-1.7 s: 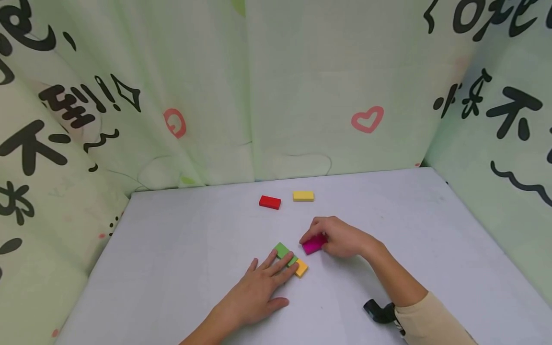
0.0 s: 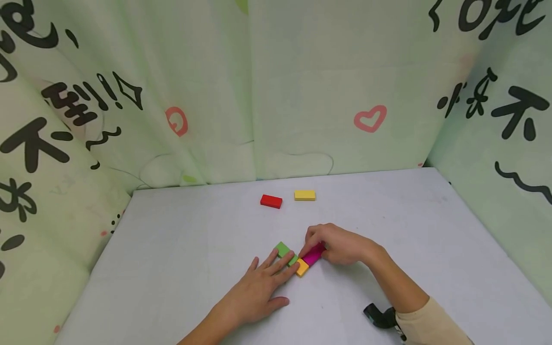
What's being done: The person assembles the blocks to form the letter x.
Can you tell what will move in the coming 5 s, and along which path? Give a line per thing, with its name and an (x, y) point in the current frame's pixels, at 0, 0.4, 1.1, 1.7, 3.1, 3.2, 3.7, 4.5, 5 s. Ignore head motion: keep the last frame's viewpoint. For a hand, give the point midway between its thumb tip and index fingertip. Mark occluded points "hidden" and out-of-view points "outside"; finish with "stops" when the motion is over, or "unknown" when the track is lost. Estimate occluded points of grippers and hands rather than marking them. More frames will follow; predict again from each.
right hand: (318, 253) (318, 253) (318, 252) (318, 252) (314, 254) (314, 253) (313, 252) (312, 258) (314, 269)

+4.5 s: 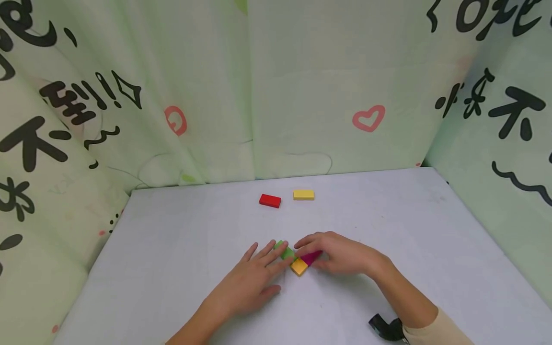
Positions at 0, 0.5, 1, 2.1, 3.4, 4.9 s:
right hand: (311, 258) (313, 268) (315, 274) (319, 279) stops

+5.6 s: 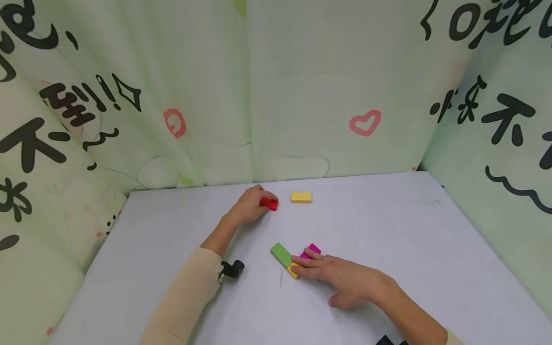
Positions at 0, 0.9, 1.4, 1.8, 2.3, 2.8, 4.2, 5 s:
red rectangular block: (268, 204) (264, 205) (262, 210) (261, 215) (259, 223) (259, 236) (265, 267) (272, 277)
left hand: (281, 204) (276, 204) (274, 210) (273, 214) (272, 223) (271, 236) (277, 265) (284, 275)

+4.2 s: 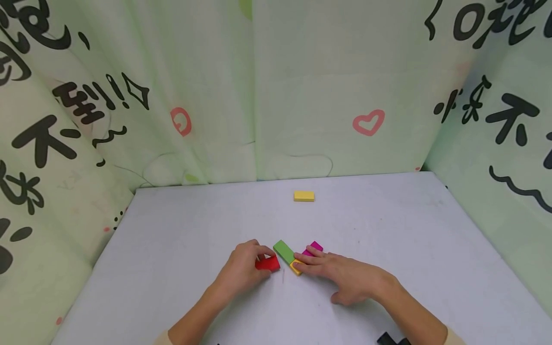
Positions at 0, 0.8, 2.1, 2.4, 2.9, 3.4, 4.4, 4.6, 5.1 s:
red rectangular block: (267, 264) (274, 273) (280, 277) (280, 278) (282, 279) (284, 279) stops
left hand: (280, 262) (286, 272) (290, 277) (290, 279) (290, 280) (293, 280) (293, 280) (293, 279) (294, 274)

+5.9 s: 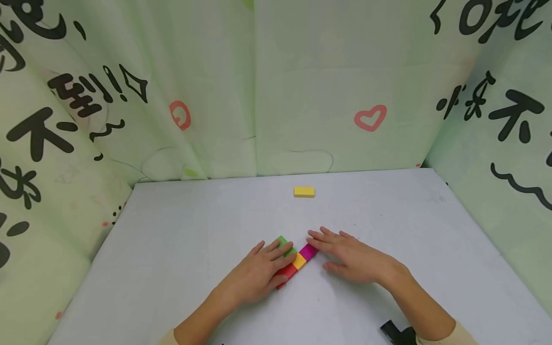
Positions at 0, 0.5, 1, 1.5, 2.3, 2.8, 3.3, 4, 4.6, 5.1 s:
right hand: (322, 251) (323, 244) (328, 235) (328, 222) (321, 202) (315, 193) (312, 190) stops

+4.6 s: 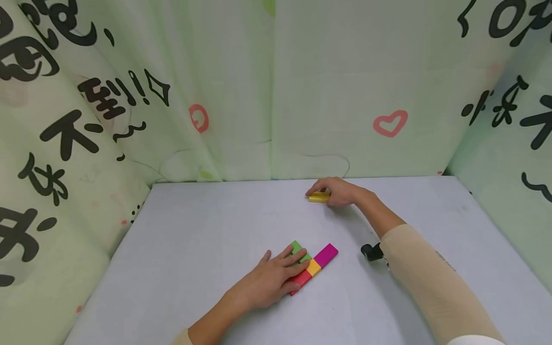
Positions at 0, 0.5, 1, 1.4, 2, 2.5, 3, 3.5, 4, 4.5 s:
yellow rectangular block: (319, 197) (319, 198) (320, 199) (324, 202) (328, 207) (329, 213) (328, 220) (331, 228) (335, 238) (338, 247)
right hand: (323, 198) (325, 197) (325, 200) (330, 203) (332, 209) (334, 214) (333, 221) (335, 229) (339, 238) (341, 247)

